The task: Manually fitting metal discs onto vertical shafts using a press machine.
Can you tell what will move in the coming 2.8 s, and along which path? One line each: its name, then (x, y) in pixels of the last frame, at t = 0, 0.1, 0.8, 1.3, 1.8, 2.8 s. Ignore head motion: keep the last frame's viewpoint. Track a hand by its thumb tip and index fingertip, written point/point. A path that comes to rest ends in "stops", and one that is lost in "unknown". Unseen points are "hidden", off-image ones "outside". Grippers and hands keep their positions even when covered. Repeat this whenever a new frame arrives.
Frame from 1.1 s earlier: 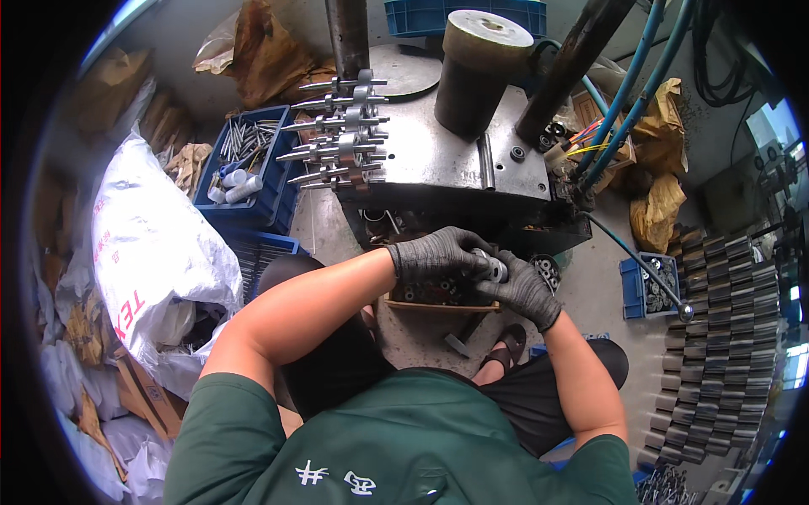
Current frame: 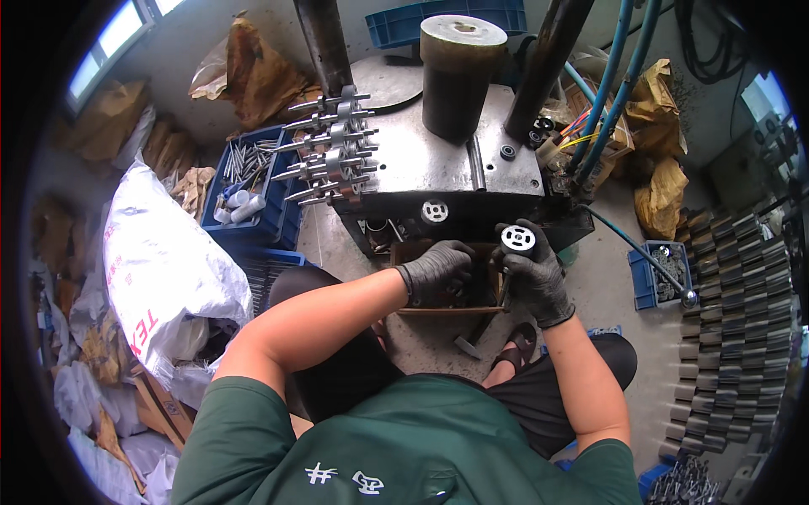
slotted metal disc: (517, 237) (518, 230) (524, 71) (476, 18) (460, 25) (460, 25)
steel shaft: (477, 160) (477, 160) (485, 185) (484, 178) (480, 177) (380, 1)
small dark metal ring: hidden hidden (496, 226) (491, 202) (485, 201) hidden
left hand: (460, 260)/(468, 255) (496, 278)/(506, 264) (504, 250)/(508, 253) (502, 223)/(503, 226) (500, 225)/(497, 225) (453, 24)/outside
right hand: (505, 258)/(509, 220) (506, 252)/(517, 213) (522, 84)/(538, 65) (468, 27)/(491, 12) (513, 58)/(513, 44) (673, 104)/(682, 98)

